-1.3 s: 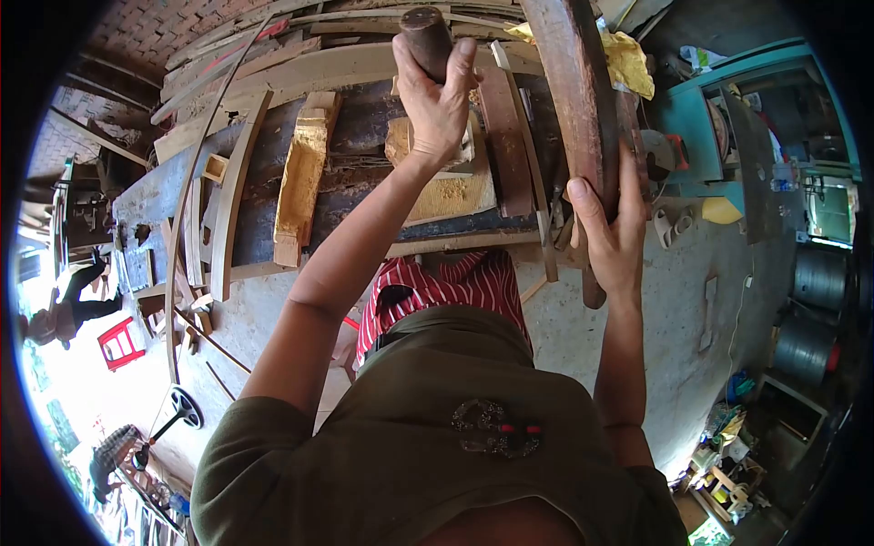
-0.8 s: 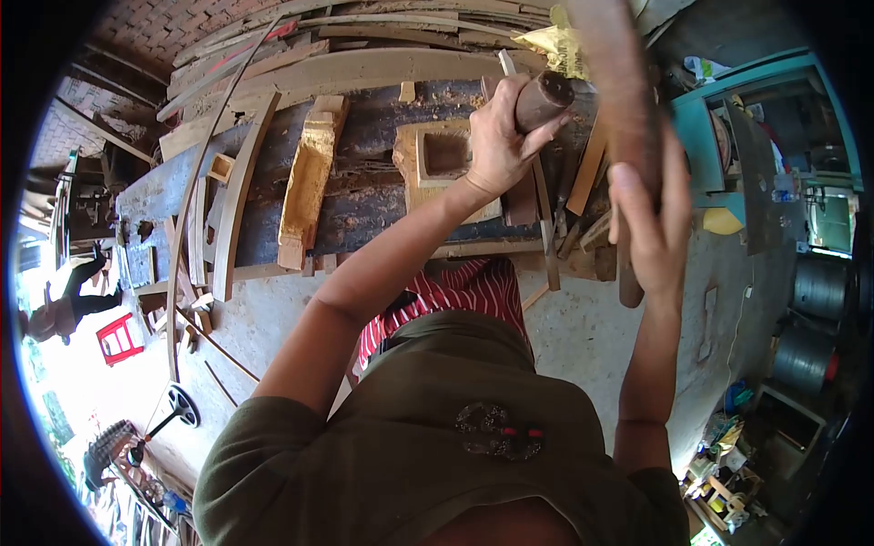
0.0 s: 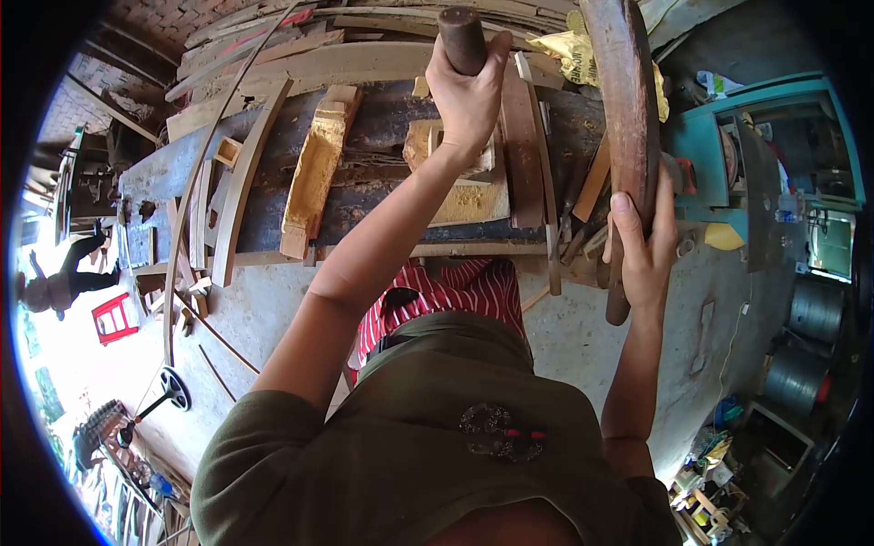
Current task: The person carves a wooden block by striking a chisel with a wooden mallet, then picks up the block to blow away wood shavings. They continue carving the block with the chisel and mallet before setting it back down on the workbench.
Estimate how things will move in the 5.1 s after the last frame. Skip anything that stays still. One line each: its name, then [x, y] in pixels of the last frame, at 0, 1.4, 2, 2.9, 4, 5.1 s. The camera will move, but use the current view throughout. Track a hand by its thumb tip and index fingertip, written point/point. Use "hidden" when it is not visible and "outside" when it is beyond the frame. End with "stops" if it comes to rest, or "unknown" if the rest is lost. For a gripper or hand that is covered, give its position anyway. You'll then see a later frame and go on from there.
chisel with round dark wooden handle: [464, 45] [573, 114] [545, 98] [569, 146] [500, 61] [497, 76]
long club-shaped wooden mallet: [630, 126] [711, 100] [621, 96] [597, 120] [612, 135] [641, 136]
left hand: [509, 40]/[484, 51] [579, 125]/[566, 95] [556, 109]/[545, 84] [584, 153]/[575, 127] [536, 70]/[512, 74] [539, 94]/[503, 88]
right hand: [617, 195]/[641, 151] [689, 162]/[696, 113] [628, 174]/[651, 118] [618, 198]/[658, 132] [606, 200]/[633, 153] [629, 198]/[645, 141]

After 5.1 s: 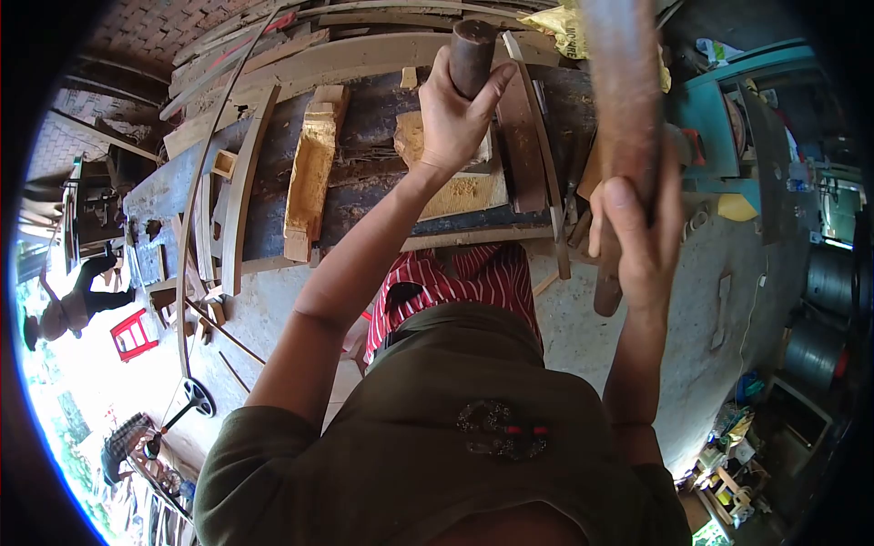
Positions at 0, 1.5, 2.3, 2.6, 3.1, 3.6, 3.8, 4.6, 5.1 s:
chisel with round dark wooden handle: [470, 60] [520, 126] [496, 105] [493, 123] [433, 44] [469, 72] [460, 104] [445, 49] [522, 121]
long club-shaped wooden mallet: [628, 109] [597, 120] [559, 102] [546, 107] [598, 123] [666, 121] [526, 85] [586, 114] [571, 84]
left hand: [517, 73]/[478, 71] [525, 139]/[509, 106] [537, 121]/[497, 93] [524, 141]/[495, 104] [488, 55]/[460, 56] [517, 84]/[478, 75] [506, 110]/[479, 82] [492, 53]/[467, 59] [540, 142]/[516, 105]
right hand: [618, 181]/[636, 114] [590, 193]/[622, 124] [566, 172]/[602, 85] [555, 187]/[602, 101] [585, 193]/[615, 127] [633, 175]/[645, 82] [552, 161]/[586, 79] [586, 179]/[613, 109] [567, 154]/[604, 76]

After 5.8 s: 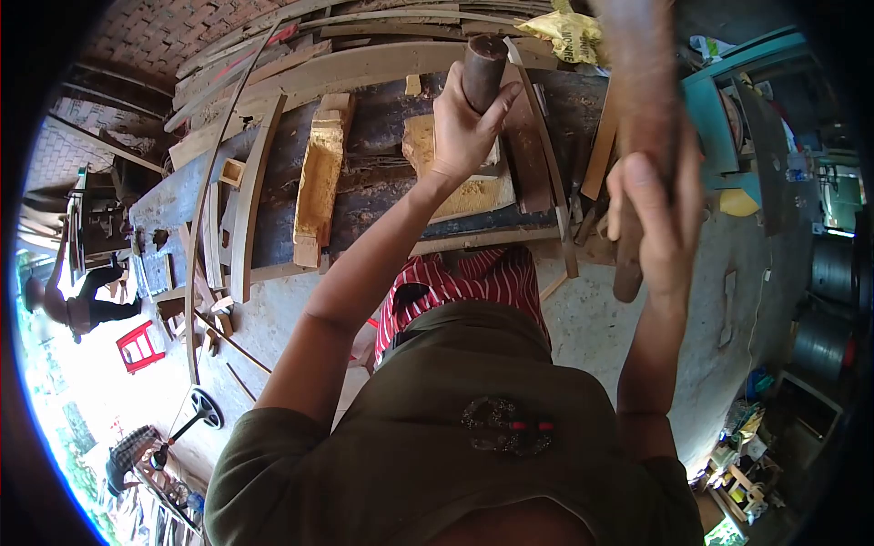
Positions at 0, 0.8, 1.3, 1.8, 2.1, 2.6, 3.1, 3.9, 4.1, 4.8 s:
chisel with round dark wooden handle: [482, 76] [472, 77] [510, 134] [455, 51] [470, 67] [524, 108] [532, 121] [555, 103] [543, 128] [496, 78]
long club-shaped wooden mallet: [647, 102] [616, 102] [558, 88] [597, 109] [654, 100] [578, 83] [670, 115] [656, 97] [602, 92] [613, 108]
left hand: [522, 91]/[485, 82] [512, 93]/[478, 84] [534, 143]/[508, 111] [501, 57]/[470, 60] [519, 80]/[482, 73] [559, 119]/[518, 91] [552, 137]/[526, 113] [574, 122]/[554, 100] [558, 143]/[543, 121] [532, 98]/[516, 93]
right hand: [632, 156]/[650, 88] [606, 159]/[629, 86] [555, 152]/[595, 75] [596, 167]/[619, 114] [618, 140]/[643, 60] [589, 150]/[624, 70] [644, 178]/[660, 106] [632, 147]/[654, 80] [610, 154]/[633, 88] [619, 177]/[641, 121]

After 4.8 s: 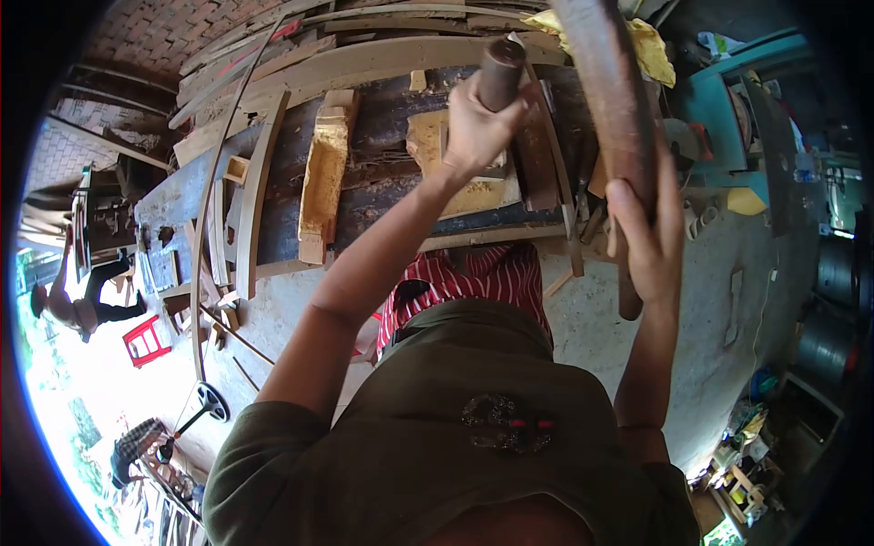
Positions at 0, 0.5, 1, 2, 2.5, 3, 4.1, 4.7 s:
chisel with round dark wooden handle: [498, 76] [560, 144] [446, 53] [445, 45] [506, 115] [449, 57] [372, 79] [409, 79]
long club-shaped wooden mallet: [617, 109] [651, 85] [601, 120] [606, 127] [606, 94] [596, 135] [563, 161] [543, 149]
left hand: [535, 96]/[519, 91] [561, 157]/[552, 133] [492, 67]/[482, 79] [498, 64]/[490, 73] [537, 124]/[528, 116] [502, 63]/[488, 81] [412, 58]/[403, 84] [459, 69]/[446, 79]
right hand: [622, 180]/[646, 122] [630, 174]/[658, 102] [601, 191]/[638, 133] [605, 180]/[631, 129] [599, 172]/[642, 94] [596, 196]/[617, 151] [567, 216]/[592, 179] [553, 206]/[573, 172]

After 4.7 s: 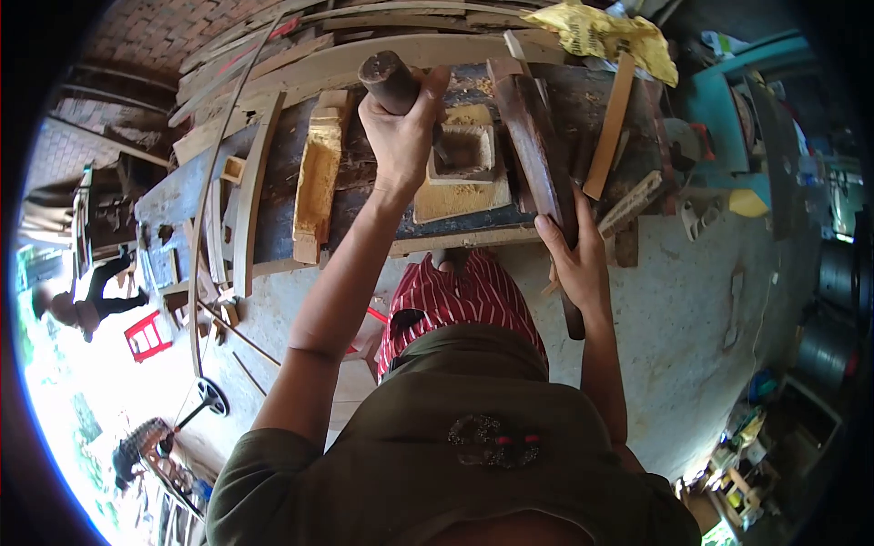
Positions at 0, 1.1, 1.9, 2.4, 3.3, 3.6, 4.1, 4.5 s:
chisel with round dark wooden handle: [392, 87] [429, 95] [435, 66] [482, 101] [507, 109] [499, 110] [456, 86] [471, 91]
long club-shaped wooden mallet: [535, 157] [545, 149] [540, 113] [557, 55] [663, 93] [575, 75] [584, 92] [605, 66]
left hand: [443, 76]/[431, 87] [485, 82]/[469, 93] [478, 67]/[465, 81] [521, 110]/[503, 92] [538, 117]/[519, 107] [527, 114]/[513, 97] [490, 84]/[478, 99] [514, 97]/[492, 98]
right hand: [544, 218]/[567, 181] [552, 196]/[568, 161] [553, 153]/[566, 120] [571, 116]/[589, 22] [654, 134]/[649, 67] [595, 151]/[612, 80] [594, 145]/[592, 92] [612, 99]/[613, 31]

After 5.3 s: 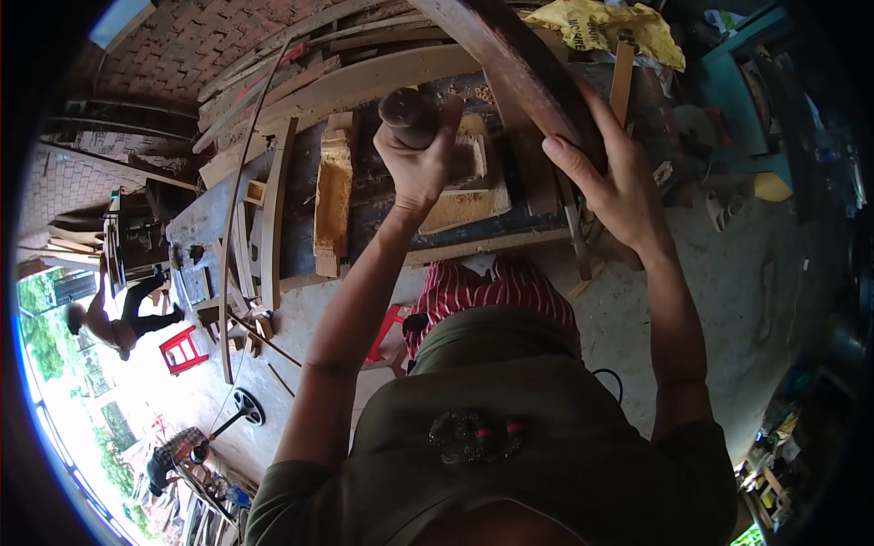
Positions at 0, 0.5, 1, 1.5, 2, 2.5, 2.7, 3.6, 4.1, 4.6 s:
chisel with round dark wooden handle: [411, 120] [422, 118] [477, 160] [423, 101] [503, 127] [383, 81] [413, 88] [416, 86] [437, 130] [404, 106]
long club-shaped wooden mallet: [530, 75] [573, 61] [452, 78] [538, 89] [538, 76] [538, 106] [540, 96] [520, 84] [448, 85] [521, 93]
left hand: [457, 108]/[445, 117] [463, 110]/[449, 121] [506, 158]/[492, 137] [461, 92]/[449, 106] [527, 142]/[510, 111] [424, 72]/[417, 88] [455, 92]/[436, 107] [459, 94]/[446, 112] [472, 121]/[460, 110] [444, 102]/[434, 116]
right hand: [549, 145]/[565, 73] [550, 120]/[587, 13] [504, 153]/[516, 63] [558, 161]/[580, 87] [551, 163]/[582, 58] [556, 178]/[577, 112] [546, 170]/[568, 86] [539, 161]/[561, 89] [495, 163]/[518, 69] [532, 160]/[558, 72]

